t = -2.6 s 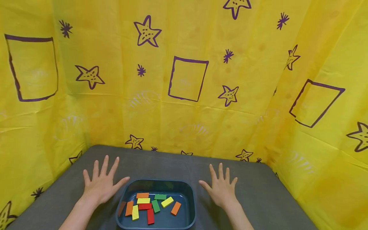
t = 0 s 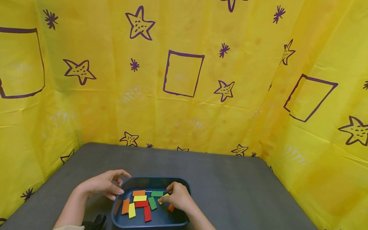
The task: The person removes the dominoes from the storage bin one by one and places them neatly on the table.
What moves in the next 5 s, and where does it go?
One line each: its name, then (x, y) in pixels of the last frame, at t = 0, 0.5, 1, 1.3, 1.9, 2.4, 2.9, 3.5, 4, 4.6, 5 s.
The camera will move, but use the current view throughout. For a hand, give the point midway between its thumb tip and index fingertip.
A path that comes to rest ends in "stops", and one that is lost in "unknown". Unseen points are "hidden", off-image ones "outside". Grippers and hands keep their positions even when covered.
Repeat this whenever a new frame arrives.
orange domino: (171, 208) (170, 209) (168, 207) (171, 197) (176, 183) (187, 169) (196, 165) (197, 170) stops
right hand: (160, 199) (162, 204) (167, 204) (167, 199) (172, 184) (184, 169) (195, 165) (196, 172) (197, 175) (198, 170) (187, 163)

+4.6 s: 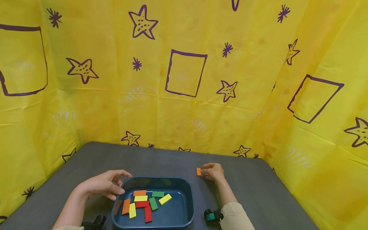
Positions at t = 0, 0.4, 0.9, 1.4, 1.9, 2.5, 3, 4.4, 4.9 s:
yellow domino: (165, 199) (165, 199) (165, 199) (165, 199) (165, 199) (162, 203) (162, 204) (161, 206) (160, 201)
right hand: (200, 171) (189, 163) (169, 176) (158, 190) (158, 195) (160, 201) (160, 205) (159, 209) (159, 203)

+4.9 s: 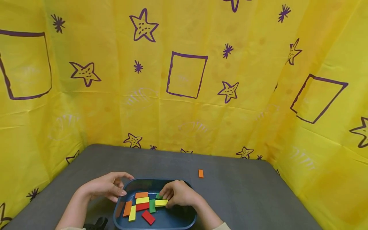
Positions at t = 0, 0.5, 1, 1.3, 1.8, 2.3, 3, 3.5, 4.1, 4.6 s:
yellow domino: (161, 203) (170, 185) (188, 166) (197, 162) (207, 162) (208, 169) (207, 173) stops
right hand: (160, 204) (169, 188) (186, 170) (195, 165) (206, 165) (207, 172) (206, 176) stops

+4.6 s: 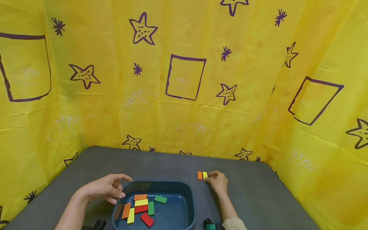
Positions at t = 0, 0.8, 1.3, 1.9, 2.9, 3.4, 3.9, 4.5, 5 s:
green domino: (161, 199) (161, 199) (161, 199) (161, 199) (159, 199) (160, 200) (160, 199) (167, 183) (181, 170)
right hand: (207, 178) (195, 168) (171, 176) (161, 187) (158, 203) (159, 206) (159, 204) (166, 188) (180, 174)

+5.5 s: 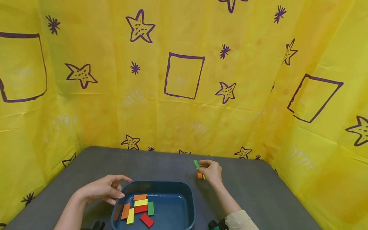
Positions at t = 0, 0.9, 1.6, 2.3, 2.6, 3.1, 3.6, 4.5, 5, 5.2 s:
green domino: (197, 164) (209, 170) (211, 174) stops
right hand: (196, 168) (209, 174) (211, 178) (210, 177) (211, 176) (208, 171) (193, 170) (159, 185) (148, 198) (146, 201)

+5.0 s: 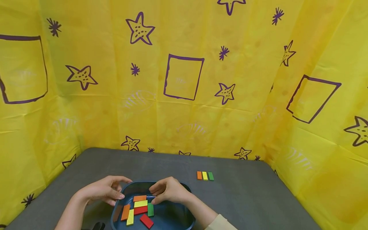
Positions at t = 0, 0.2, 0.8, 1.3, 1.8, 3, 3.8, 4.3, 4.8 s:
green domino: (151, 210) (151, 210) (151, 210) (151, 209) (151, 207) (161, 184) (183, 166) (200, 164) (210, 166)
right hand: (148, 198) (146, 201) (145, 208) (145, 211) (145, 210) (157, 184) (181, 166) (198, 164) (210, 166)

